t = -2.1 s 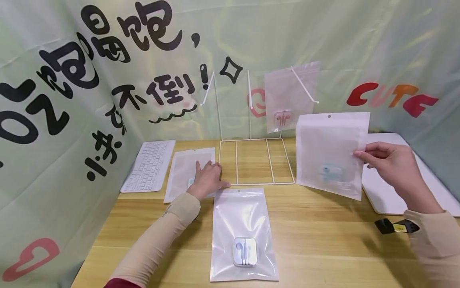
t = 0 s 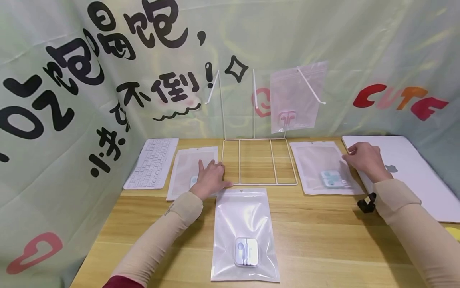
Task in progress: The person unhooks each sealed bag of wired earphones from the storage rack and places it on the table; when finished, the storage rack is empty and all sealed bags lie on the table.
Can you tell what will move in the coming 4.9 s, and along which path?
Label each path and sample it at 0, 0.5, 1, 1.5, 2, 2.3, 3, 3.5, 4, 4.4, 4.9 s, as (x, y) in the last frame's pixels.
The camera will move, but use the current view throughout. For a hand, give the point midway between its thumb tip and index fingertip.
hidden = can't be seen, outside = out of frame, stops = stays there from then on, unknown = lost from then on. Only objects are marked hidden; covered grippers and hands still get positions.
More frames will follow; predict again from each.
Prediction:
sealed bag of pink earphones: (297, 98) (297, 98) (297, 98) (297, 98) (297, 100) (298, 103) (303, 106) (305, 112) (309, 121) (312, 128) (317, 139)
right hand: (352, 156) (336, 140) (326, 112) (323, 102) (317, 106) (319, 107) (323, 112) (326, 120) (331, 129) (334, 137) (341, 149)

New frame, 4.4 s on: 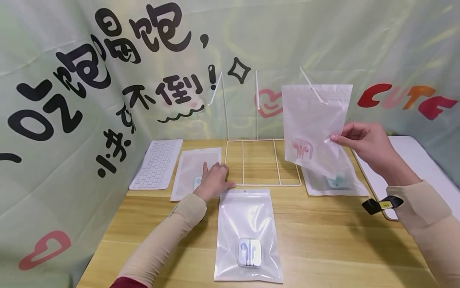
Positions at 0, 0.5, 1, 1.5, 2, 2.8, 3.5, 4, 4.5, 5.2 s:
sealed bag of pink earphones: (315, 128) (320, 139) (326, 148) (329, 152) (326, 191) (319, 228) (318, 241) (316, 242) stops
right hand: (337, 138) (344, 149) (353, 158) (359, 167) (357, 200) (351, 228) (346, 243) (345, 243) (344, 234) (347, 225)

